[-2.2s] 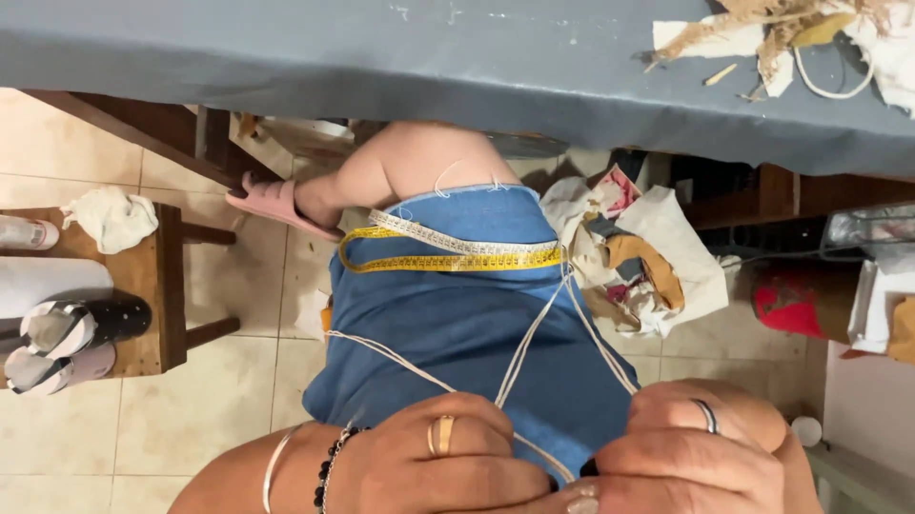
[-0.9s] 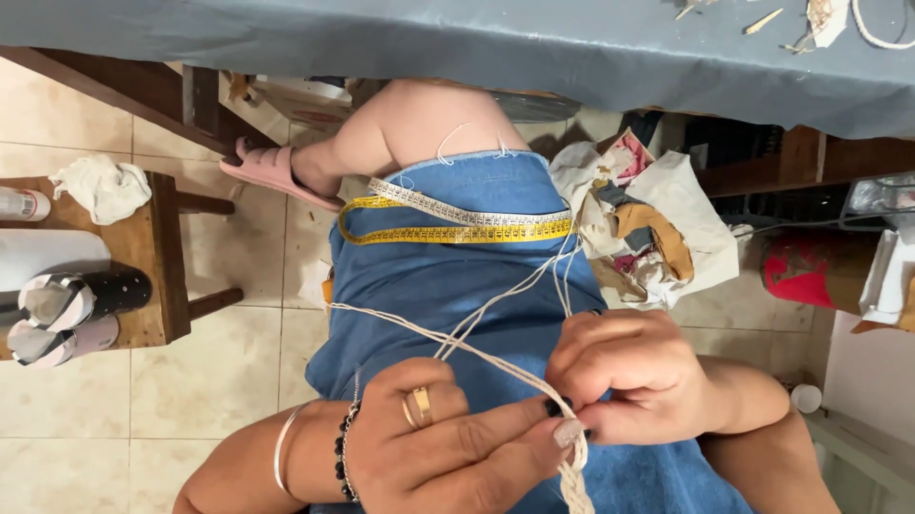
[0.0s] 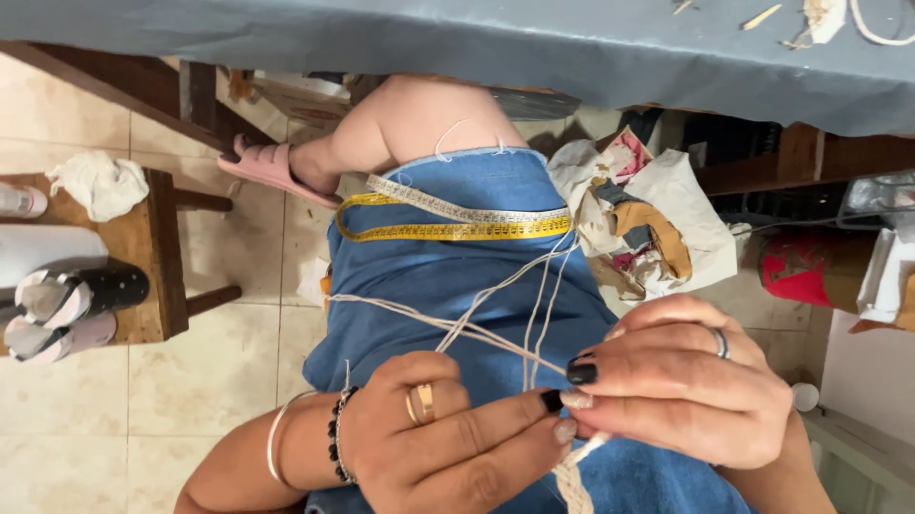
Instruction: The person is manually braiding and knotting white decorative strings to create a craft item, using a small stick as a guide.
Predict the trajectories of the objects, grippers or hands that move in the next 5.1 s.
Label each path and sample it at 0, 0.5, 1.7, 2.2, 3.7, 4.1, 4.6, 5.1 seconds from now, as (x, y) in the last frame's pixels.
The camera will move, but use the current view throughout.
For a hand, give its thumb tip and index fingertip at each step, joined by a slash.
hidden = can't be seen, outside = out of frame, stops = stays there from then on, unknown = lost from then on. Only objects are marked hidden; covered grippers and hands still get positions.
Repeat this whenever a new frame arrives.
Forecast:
white braided strings: (572, 460) (545, 466) (547, 465) (564, 464) (577, 458) (590, 458) (552, 456) (550, 458)
left hand: (521, 458)/(565, 432) (513, 448)/(530, 435) (481, 457)/(519, 439) (512, 457)/(533, 446) (544, 431)/(580, 377) (547, 430)/(576, 416) (517, 433)/(530, 418) (529, 436)/(557, 426)
right hand: (589, 422)/(580, 408) (757, 309)/(723, 300) (560, 443)/(545, 418) (567, 434)/(555, 410) (570, 415)/(569, 412) (588, 415)/(577, 383) (594, 426)/(555, 401) (531, 364)/(511, 374)

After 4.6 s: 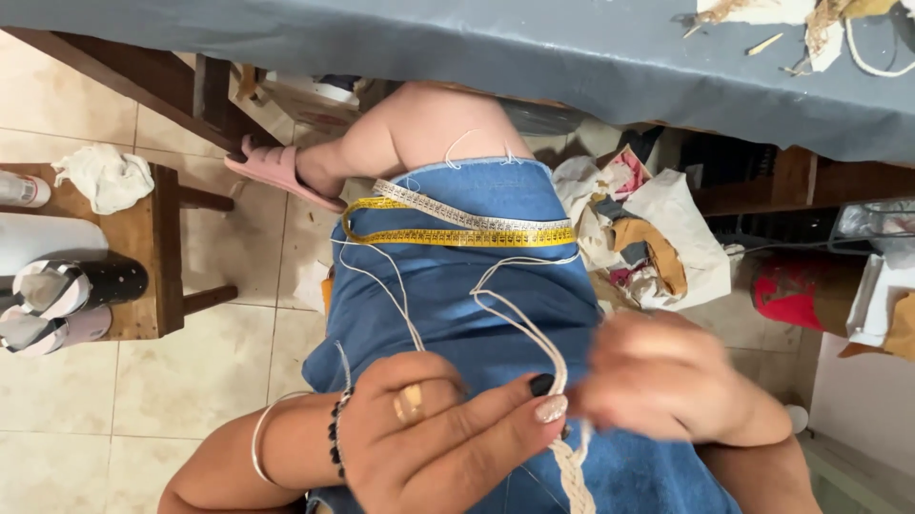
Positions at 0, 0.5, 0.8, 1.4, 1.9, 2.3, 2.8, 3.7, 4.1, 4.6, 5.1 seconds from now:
white braided strings: (566, 451) (563, 453) (558, 451) (551, 447) (562, 458) (560, 452) (558, 448) (560, 435) (572, 434) (583, 425) (590, 421)
left hand: (535, 426)/(548, 411) (543, 431)/(572, 422) (548, 429)/(564, 418) (526, 427)/(543, 418) (512, 448)/(560, 423) (527, 438)/(548, 423) (522, 434)/(526, 421) (522, 369)/(551, 359) (557, 405)/(529, 379) (511, 381)/(534, 372) (516, 386)/(536, 375)
right hand: (607, 424)/(567, 400) (547, 361)/(523, 372) (569, 384)/(566, 319) (799, 296)/(764, 307) (583, 456)/(552, 392) (601, 423)/(577, 407) (565, 431)/(569, 406) (562, 422)/(558, 416) (578, 417)/(573, 411) (576, 418)/(564, 383) (590, 418)/(592, 389)

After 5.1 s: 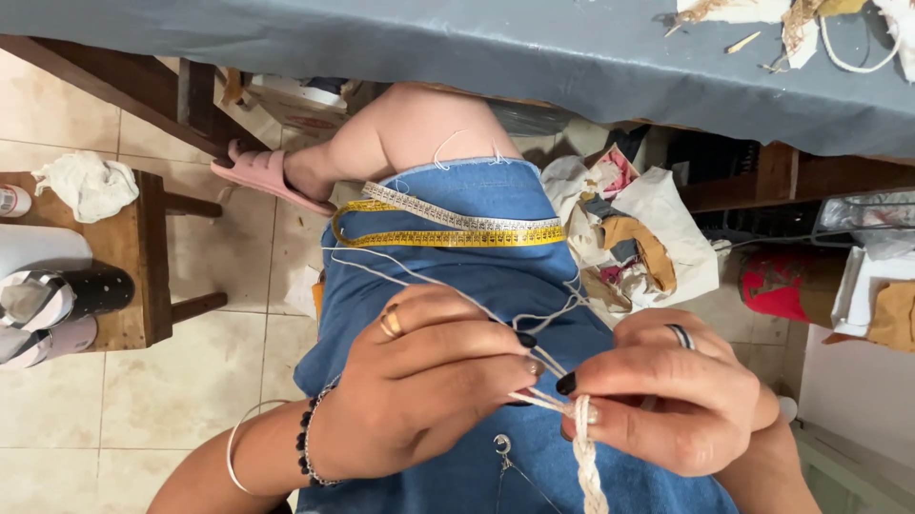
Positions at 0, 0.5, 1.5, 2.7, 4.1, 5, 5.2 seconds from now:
white braided strings: (582, 420) (588, 428) (583, 442) (559, 448) (566, 444) (557, 428) (571, 423)
left hand: (508, 386)/(528, 375) (203, 319)/(215, 307) (537, 420)/(570, 409) (537, 411)/(534, 422) (517, 437)/(537, 429) (532, 369)/(532, 364) (531, 394)/(528, 356)
right hand: (582, 417)/(583, 387) (627, 415)/(588, 415) (609, 408)/(577, 400) (600, 418)/(580, 382) (576, 411)/(561, 399) (550, 406)/(556, 402) (575, 400)/(565, 384)

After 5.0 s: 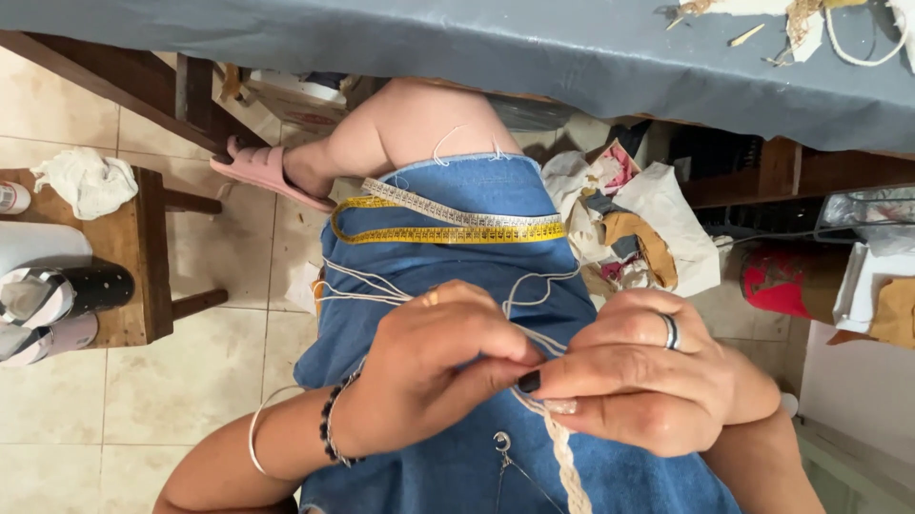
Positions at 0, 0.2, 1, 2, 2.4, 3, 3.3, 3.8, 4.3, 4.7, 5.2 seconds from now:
white braided strings: (555, 427) (569, 422) (605, 431) (551, 425) (548, 421) (539, 427) (535, 427) (509, 440) (543, 429) (483, 239) (484, 235)
left hand: (529, 368)/(530, 363) (529, 394)/(525, 355) (98, 416)/(115, 417) (512, 425)/(538, 404) (500, 423)/(539, 408) (496, 415)/(532, 402) (502, 417)/(529, 402) (476, 420)/(497, 412) (503, 408)/(532, 404) (476, 249)/(475, 238) (476, 246)/(473, 228)
right hand: (549, 406)/(554, 401) (573, 399)/(563, 383) (599, 411)/(610, 405) (557, 413)/(552, 390) (540, 374)/(527, 369) (546, 382)/(521, 376) (542, 391)/(521, 373) (764, 304)/(744, 323) (627, 440)/(605, 480) (482, 152)/(474, 143) (505, 150)/(478, 147)

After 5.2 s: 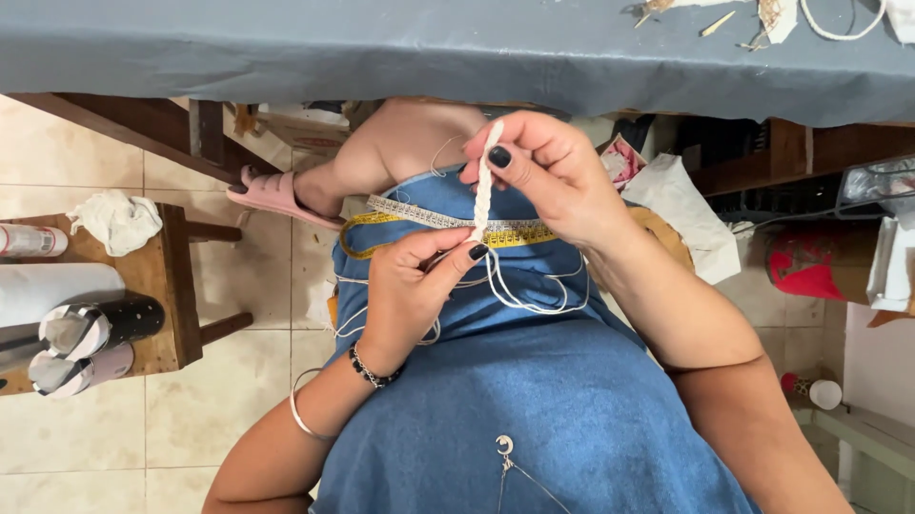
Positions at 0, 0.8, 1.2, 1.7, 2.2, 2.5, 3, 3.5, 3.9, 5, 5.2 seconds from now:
white braided strings: (480, 236) (480, 233) (475, 229) (471, 226) (471, 224) (475, 229) (454, 222) (457, 225) (465, 223) (487, 232) (490, 228)
left hand: (475, 248)/(472, 231) (470, 243)/(474, 229) (467, 241)/(469, 228) (465, 238)/(465, 225) (469, 237)/(475, 238) (469, 245)/(469, 234) (455, 234)/(457, 221) (451, 231)/(458, 220) (455, 233)/(460, 214) (472, 251)/(482, 232) (475, 254)/(486, 233)
right hand: (490, 153)/(465, 153) (480, 212)/(462, 167) (479, 223)/(469, 163) (481, 202)/(464, 163) (473, 227)/(497, 187) (470, 206)/(469, 169) (473, 197)/(461, 161) (481, 235)/(467, 232) (480, 230)/(483, 213) (487, 241)/(488, 224) (491, 243)/(492, 227)

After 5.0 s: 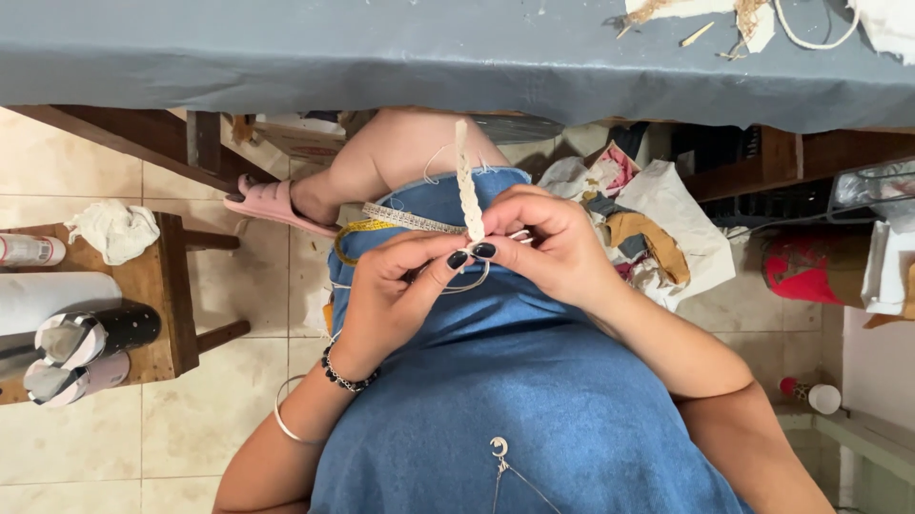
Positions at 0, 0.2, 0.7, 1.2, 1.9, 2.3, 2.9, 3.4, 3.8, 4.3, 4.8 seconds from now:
white braided strings: (476, 236) (479, 232) (542, 429) (547, 430) (460, 222) (461, 216) (456, 231) (451, 221) (464, 234) (548, 410) (533, 408)
left hand: (460, 254)/(470, 235) (463, 257)/(474, 236) (481, 413)/(532, 404) (485, 405)/(517, 389) (453, 227)/(461, 216) (444, 227)/(444, 218) (442, 217)/(449, 209) (443, 211)/(448, 208) (452, 244)/(458, 227) (551, 380)/(575, 367) (526, 459)/(568, 468)
right hand: (476, 244)/(476, 228) (479, 246)/(480, 230) (538, 433)/(549, 426) (557, 409)/(546, 401) (462, 207)/(460, 203) (467, 207)/(468, 199) (462, 223)/(452, 215) (455, 238)/(459, 226) (471, 238)/(467, 240) (542, 332)/(523, 347) (525, 388)/(520, 404)

